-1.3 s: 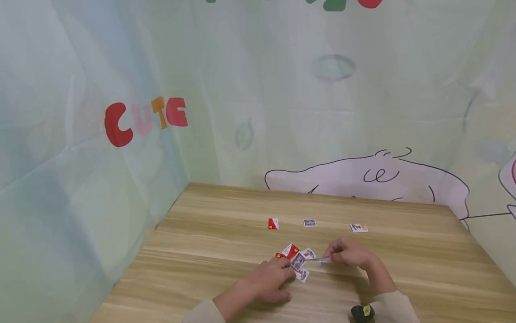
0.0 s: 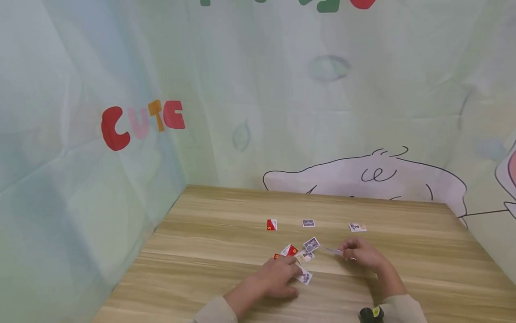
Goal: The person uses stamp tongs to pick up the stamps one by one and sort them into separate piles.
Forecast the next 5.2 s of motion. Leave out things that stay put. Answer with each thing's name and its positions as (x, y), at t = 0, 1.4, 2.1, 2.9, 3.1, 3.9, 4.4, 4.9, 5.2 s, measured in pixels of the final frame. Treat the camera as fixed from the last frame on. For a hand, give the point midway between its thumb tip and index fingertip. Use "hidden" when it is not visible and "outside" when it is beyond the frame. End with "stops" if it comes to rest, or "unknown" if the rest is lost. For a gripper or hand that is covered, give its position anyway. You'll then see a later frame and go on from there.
metal stamp tongs: (332, 250) (326, 232) (326, 230) (327, 228) (326, 226) (330, 232) (328, 245) (329, 252) (328, 254)
purple stamp with white border: (311, 245) (311, 224) stops
right hand: (329, 251) (322, 232) (320, 232) (322, 231) (321, 229) (326, 235) (325, 247) (326, 252) (325, 254)

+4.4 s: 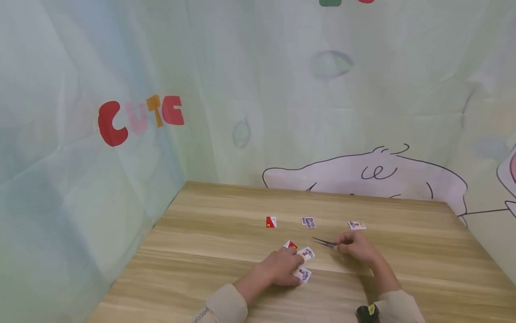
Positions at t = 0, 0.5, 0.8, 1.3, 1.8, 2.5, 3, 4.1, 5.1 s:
metal stamp tongs: (327, 243) (328, 250) (327, 252) (326, 254) (327, 248) (332, 250) (340, 249) (362, 243) (378, 239)
cream illustrated stamp: (306, 254) (306, 254) (306, 254) (306, 253) (306, 247) (310, 248) (318, 246) (340, 235) (357, 229)
left hand: (290, 272) (291, 271) (291, 271) (291, 271) (292, 268) (290, 268) (282, 272) (291, 288) (289, 288)
right hand: (324, 245) (326, 250) (324, 252) (322, 253) (325, 248) (329, 249) (337, 251) (356, 247) (374, 244)

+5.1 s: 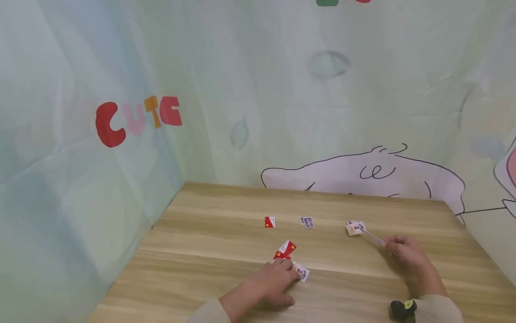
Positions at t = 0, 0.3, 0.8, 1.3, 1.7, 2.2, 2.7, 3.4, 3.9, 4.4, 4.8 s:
metal stamp tongs: (377, 239) (379, 237) (382, 238) (383, 236) (380, 237) (374, 239) (365, 244) (350, 253) (341, 264) (334, 273) (331, 278)
right hand: (373, 243) (374, 242) (377, 240) (378, 240) (375, 242) (367, 244) (359, 248) (346, 256) (339, 267) (332, 274) (329, 279)

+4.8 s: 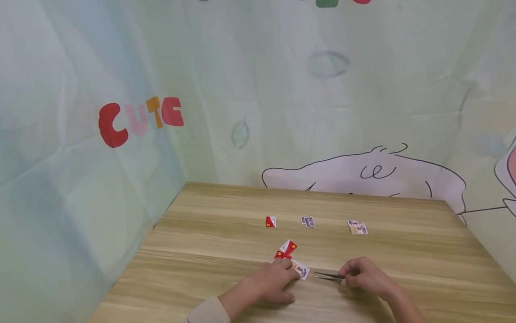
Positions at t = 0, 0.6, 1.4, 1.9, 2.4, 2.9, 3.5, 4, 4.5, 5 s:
metal stamp tongs: (331, 277) (325, 275) (327, 275) (331, 273) (339, 269) (347, 263) (357, 257) (368, 255) (377, 249) (388, 247)
cream illustrated stamp: (300, 270) (300, 270) (304, 268) (305, 266) (313, 264) (321, 256) (333, 250) (343, 245) (353, 238) (364, 233)
left hand: (287, 287) (287, 286) (287, 284) (287, 283) (288, 283) (283, 275) (277, 268) stops
right hand: (329, 278) (323, 276) (325, 275) (328, 274) (336, 270) (344, 264) (355, 261) (365, 258) (374, 253) (384, 251)

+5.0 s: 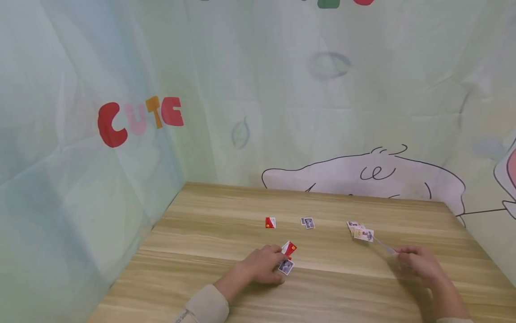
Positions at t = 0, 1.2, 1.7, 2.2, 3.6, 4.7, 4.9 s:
metal stamp tongs: (388, 249) (386, 240) (389, 242) (386, 243) (350, 238) (325, 247) (321, 247)
right hand: (383, 252) (379, 245) (384, 245) (380, 247) (345, 243) (322, 249) (319, 249)

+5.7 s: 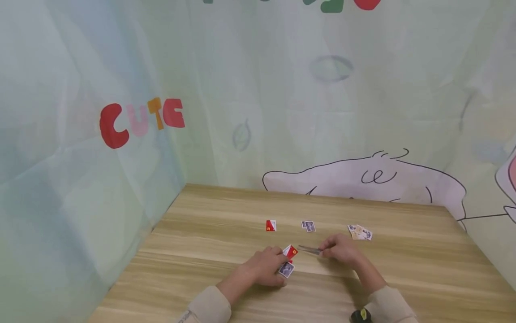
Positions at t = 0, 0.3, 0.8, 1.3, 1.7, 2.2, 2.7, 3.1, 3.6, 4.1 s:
metal stamp tongs: (313, 250) (310, 252) (311, 254) (311, 254) (315, 252) (316, 249) (308, 245) (303, 241) (296, 237) (293, 235)
red and white stamp: (289, 252) (289, 252) (290, 253) (291, 251) (294, 247) (293, 244) (287, 238) (283, 234) (276, 229) (274, 227)
left hand: (277, 269) (278, 269) (278, 269) (278, 270) (278, 269) (277, 270) (270, 272) (266, 271) (267, 277) (273, 282)
right hand: (310, 251) (308, 252) (307, 254) (308, 254) (313, 252) (313, 249) (305, 246) (299, 242) (292, 237) (289, 235)

